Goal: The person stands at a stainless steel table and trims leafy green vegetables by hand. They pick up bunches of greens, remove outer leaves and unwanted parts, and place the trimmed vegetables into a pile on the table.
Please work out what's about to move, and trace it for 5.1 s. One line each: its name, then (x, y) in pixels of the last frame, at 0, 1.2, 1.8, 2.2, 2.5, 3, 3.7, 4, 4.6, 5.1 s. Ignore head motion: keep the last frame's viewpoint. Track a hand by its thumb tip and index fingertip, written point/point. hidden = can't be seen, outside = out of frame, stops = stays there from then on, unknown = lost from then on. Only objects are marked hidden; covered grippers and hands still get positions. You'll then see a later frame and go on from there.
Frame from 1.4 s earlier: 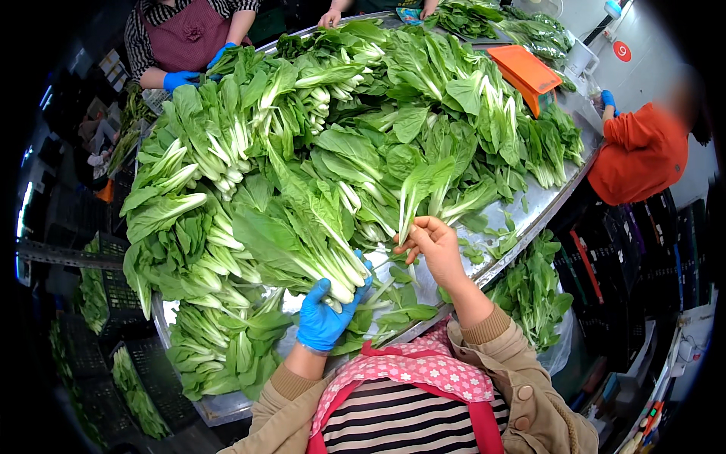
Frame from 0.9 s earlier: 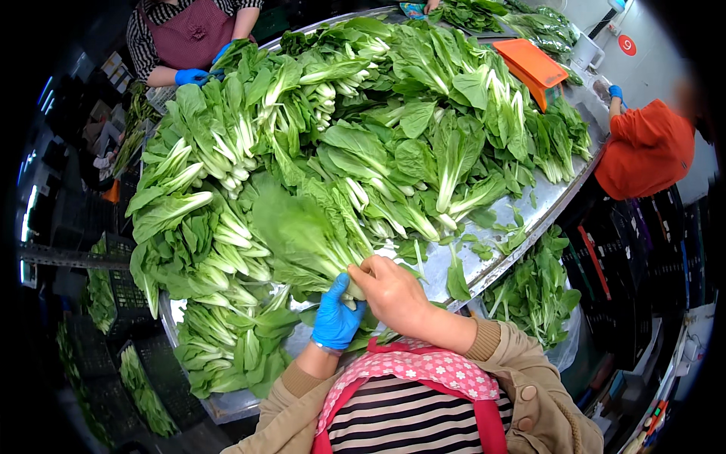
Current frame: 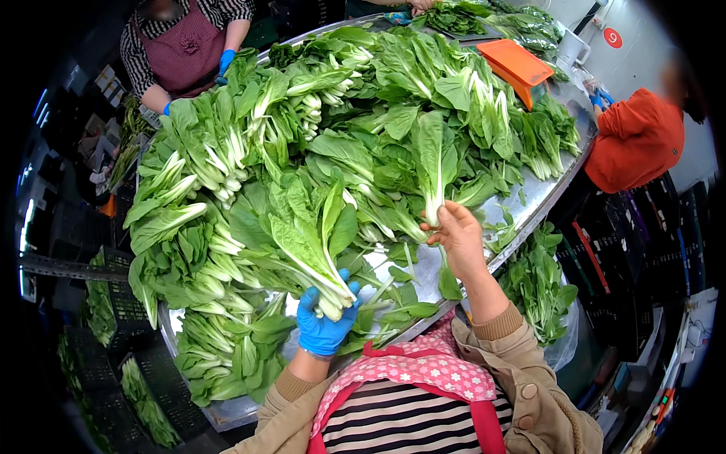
bunch of bok choy: (306, 244) (301, 241) (314, 239) (316, 243) (302, 243) (312, 228) (474, 174) (595, 117) (550, 136) (550, 136)
left hand: (308, 290)/(333, 267) (312, 281)/(335, 259) (335, 283)/(344, 272) (330, 294)/(347, 272) (316, 285)/(338, 269) (341, 284)/(324, 259) (470, 275)/(439, 208) (436, 261)/(423, 223) (417, 301)/(407, 266) (403, 322)/(408, 288)
right hand: (441, 210)/(436, 205) (363, 332)/(356, 326) (360, 295)/(362, 283) (364, 283)/(372, 274) (374, 300)/(376, 292) (376, 295)/(393, 242) (477, 209)/(458, 203) (579, 141)/(585, 134) (562, 153)/(573, 142) (443, 251)/(445, 240)

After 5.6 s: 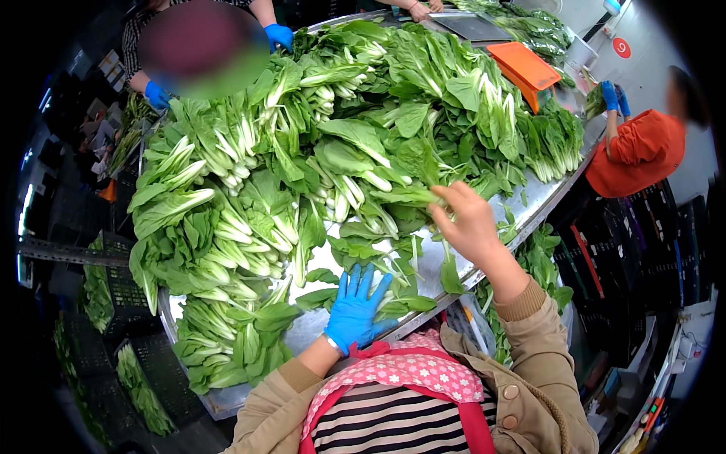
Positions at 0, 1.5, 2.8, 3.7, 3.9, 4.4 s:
bunch of bok choy: hidden (272, 253) (298, 272) (299, 274) (310, 269) (333, 228)
bok choy plant: hidden hidden (365, 153) (391, 135) (406, 149) (345, 215)
left hand: (396, 322)/(389, 277) (310, 259)/(315, 247) (351, 273)/(352, 267) (352, 280)/(354, 273) (362, 279)/(365, 270) (379, 264)/(377, 250)
right hand: (445, 202)/(447, 188) (410, 294)/(398, 282) (401, 192)/(404, 185) (435, 176)/(428, 172) (440, 204)/(426, 202) (407, 252)/(385, 257)

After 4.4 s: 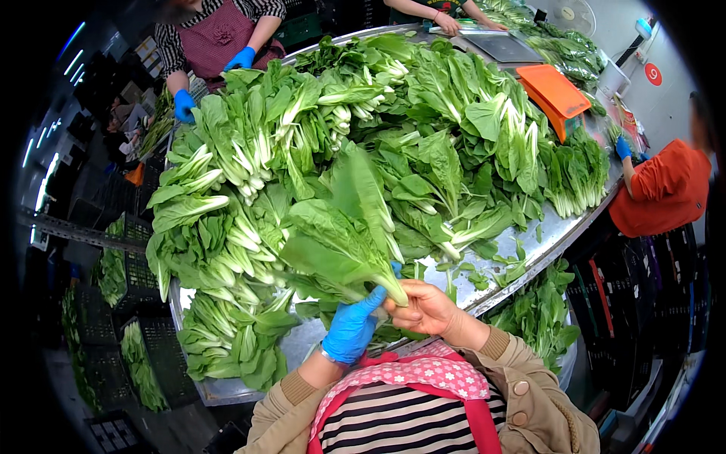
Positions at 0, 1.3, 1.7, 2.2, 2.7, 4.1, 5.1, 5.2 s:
bunch of bok choy: (335, 250) (261, 268) (303, 259) (274, 274) (291, 269) (277, 263) (251, 275) (247, 276)
bok choy plant: hidden (445, 169) (420, 197) hidden hidden hidden hidden hidden
bok choy plant: hidden (363, 186) (363, 186) (363, 186) (384, 194) hidden hidden hidden
left hand: (375, 289)/(377, 274) (324, 297)/(306, 263) (366, 295)/(359, 274) (322, 296)/(317, 275) (344, 292)/(340, 271) (314, 294)/(316, 270) (306, 298)/(314, 281) (291, 297)/(297, 278)
right hand: (404, 281)/(382, 283) (463, 211)/(464, 209) (424, 263)/(413, 249) (387, 227)/(396, 213) (393, 263)/(391, 253) (413, 227)/(407, 218) (355, 326)/(356, 318) (361, 331)/(357, 323)

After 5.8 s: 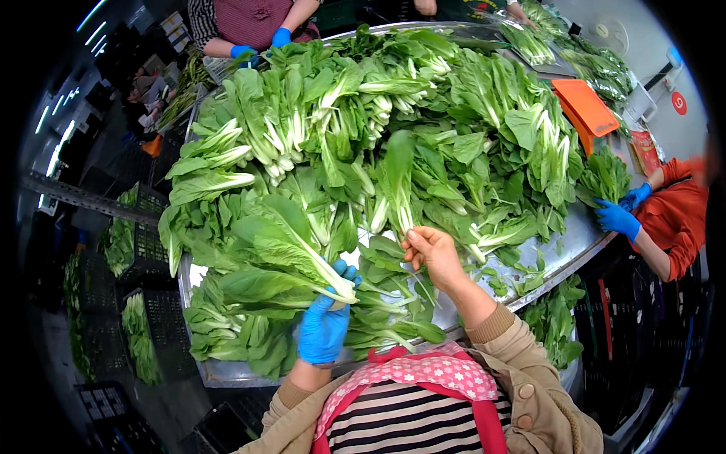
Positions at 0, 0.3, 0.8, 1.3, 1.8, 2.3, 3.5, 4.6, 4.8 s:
bunch of bok choy: (284, 261) (313, 253) (282, 261) (299, 245) (310, 259) (329, 244) (291, 249) (328, 245) (333, 249)
bok choy plant: hidden hidden (387, 186) (433, 175) (363, 209) (349, 218) hidden hidden hidden
left hand: (328, 292)/(330, 262) (351, 296)/(357, 268) (320, 295)/(326, 268) (332, 291)/(338, 259) (346, 301)/(358, 273) (355, 305)/(356, 278) (325, 303)/(329, 269) (342, 299)/(358, 277) (347, 297)/(360, 274)
right hand: (410, 233)/(404, 238) (371, 288)/(368, 297) (376, 227)/(393, 215) (436, 227)/(432, 211) (407, 271)/(390, 269) (388, 297)/(389, 281) (428, 247)/(424, 241) (399, 314)/(396, 307) (399, 313)/(397, 307)

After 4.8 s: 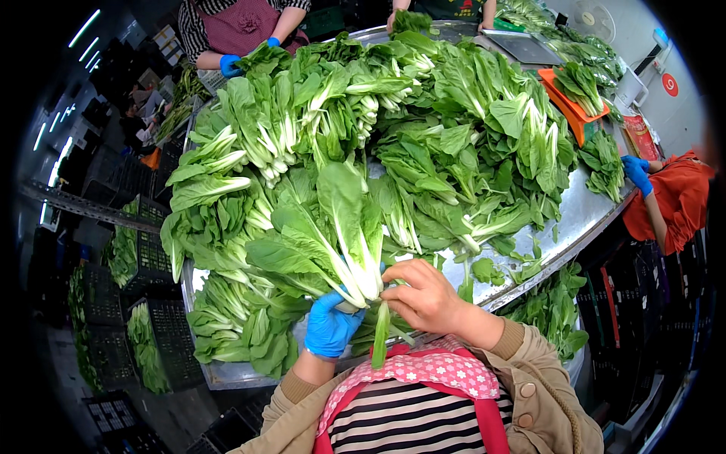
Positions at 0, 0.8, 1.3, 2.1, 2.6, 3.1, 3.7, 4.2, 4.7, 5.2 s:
bunch of bok choy: (327, 244) (411, 234) (548, 181) (596, 172) stops
bunch of bok choy: hidden hidden hidden hidden hidden (408, 204) (401, 179) (365, 219) (359, 233) (337, 240)
left hand: (342, 291)/(355, 269) (407, 299)/(391, 261) (433, 279)/(416, 231) (408, 326)/(411, 291) (406, 325)/(406, 293) (404, 327)/(404, 295) (384, 305)/(382, 287) (399, 268)/(390, 253) (375, 270)/(379, 255) (373, 282)/(377, 258)
right hand: (393, 304)/(390, 297) (385, 306)/(376, 282) (538, 213)/(530, 205) (590, 187)/(607, 167) (398, 246)/(411, 237) (442, 223)/(437, 223) (434, 221)/(433, 215) (412, 279)/(417, 265) (407, 291)/(411, 286) (400, 289)/(392, 284)

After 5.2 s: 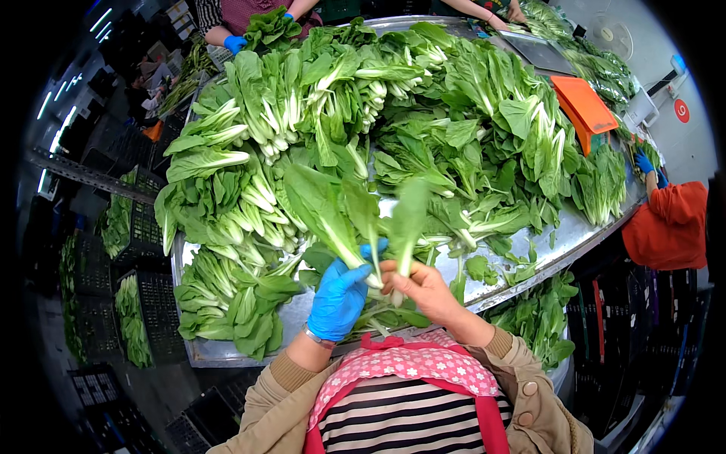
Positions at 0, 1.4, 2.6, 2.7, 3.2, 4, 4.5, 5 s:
bunch of bok choy: (332, 221) (286, 272) (256, 262) (264, 260) (302, 267) (310, 247) (334, 265) (320, 246)
bok choy plant: hidden hidden hidden hidden hidden (439, 199) (376, 217) (332, 223)
left hand: (365, 268)/(372, 244) (323, 263)/(327, 246) (283, 250)/(295, 240) (294, 257)/(302, 247) (350, 286)/(349, 275) (341, 261)/(346, 248) (381, 276)/(385, 260) (359, 264)/(364, 250)
right hand: (392, 278)/(385, 272) (437, 224)/(424, 229) (449, 243)/(448, 237) (447, 239)/(448, 234) (430, 255)/(426, 244) (467, 240)/(463, 238) (405, 274)/(415, 264) (392, 293)/(400, 284)

